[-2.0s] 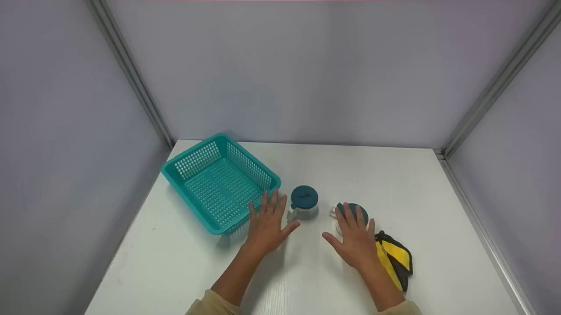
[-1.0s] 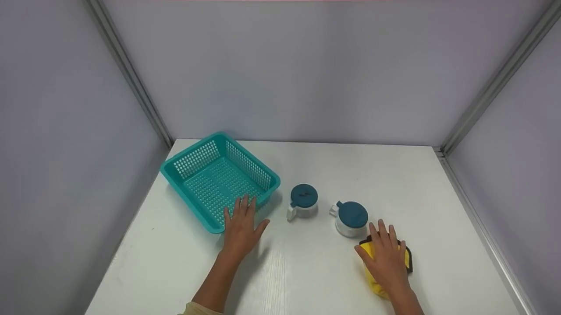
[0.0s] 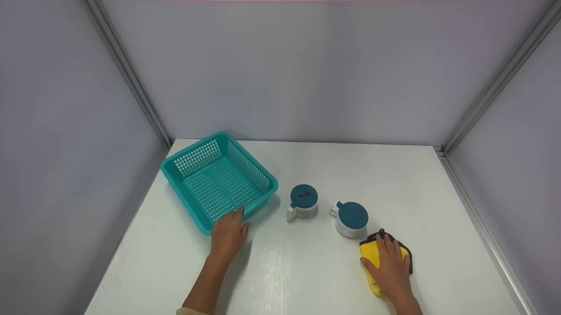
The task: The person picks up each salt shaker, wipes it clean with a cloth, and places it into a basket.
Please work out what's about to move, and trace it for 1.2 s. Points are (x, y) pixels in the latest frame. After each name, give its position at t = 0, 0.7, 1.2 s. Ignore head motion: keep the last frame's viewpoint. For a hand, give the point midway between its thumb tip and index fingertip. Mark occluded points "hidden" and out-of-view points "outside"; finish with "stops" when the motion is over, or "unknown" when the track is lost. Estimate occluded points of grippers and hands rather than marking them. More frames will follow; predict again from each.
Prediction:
teal plastic basket: (218, 185) (213, 189) (210, 193)
left hand: (243, 215) (221, 227) (211, 231)
right hand: (368, 247) (369, 242) (373, 234)

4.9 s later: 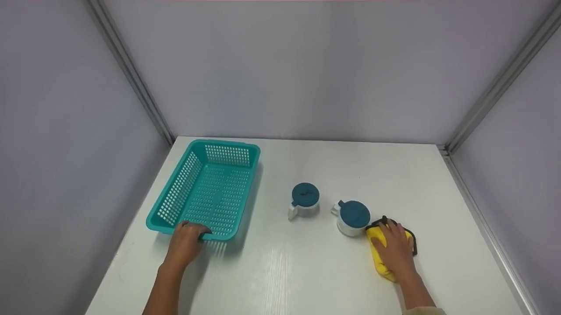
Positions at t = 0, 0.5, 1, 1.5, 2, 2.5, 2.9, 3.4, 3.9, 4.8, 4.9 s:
left hand: (203, 234) (212, 231) (239, 211) (270, 202) (283, 202) (287, 204) (289, 203) (293, 205) (295, 208) (290, 212) (291, 212)

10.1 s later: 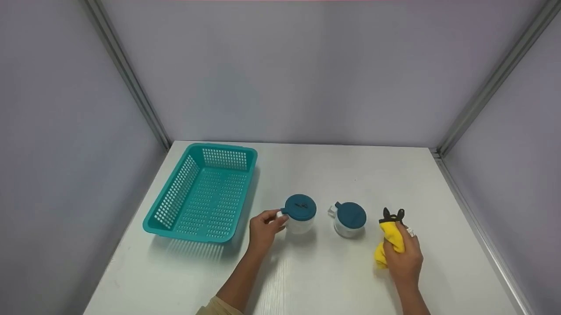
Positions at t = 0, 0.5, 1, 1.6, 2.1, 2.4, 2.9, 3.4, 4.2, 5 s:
white salt shaker with marked blue lid: (300, 213) (301, 213) (303, 213) (307, 214) (304, 213) (304, 214) (305, 215) (305, 215) (305, 220) (311, 215)
yellow cloth with dark trim: (392, 239) (378, 232) (352, 229) (335, 229) (328, 226) (325, 224) (324, 224) (323, 225) (324, 228) (332, 219)
left hand: (284, 214) (284, 215) (287, 213) (291, 214) (289, 214) (289, 214) (290, 215) (289, 214) (288, 217) (296, 217)
right hand: (391, 231) (377, 226) (352, 223) (333, 222) (327, 218) (323, 215) (323, 214) (325, 212) (328, 213) (335, 209)

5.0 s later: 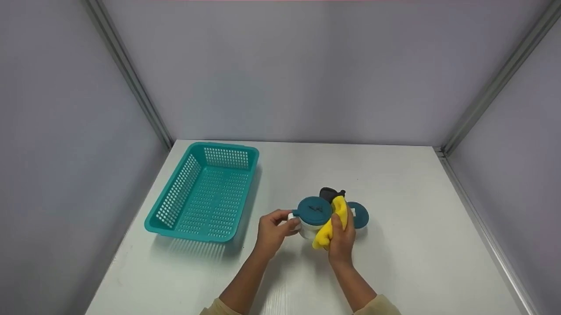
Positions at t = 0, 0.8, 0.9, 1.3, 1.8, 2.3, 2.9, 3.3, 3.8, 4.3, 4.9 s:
yellow cloth with dark trim: (334, 219) (328, 219) (327, 219) (322, 218) (320, 218) (323, 217) (324, 220) (323, 221) (323, 227) (323, 230) (319, 232)
right hand: (337, 209) (330, 209) (329, 209) (323, 212) (321, 213) (322, 210) (324, 210) (326, 208) (330, 209) (327, 212) (324, 214)

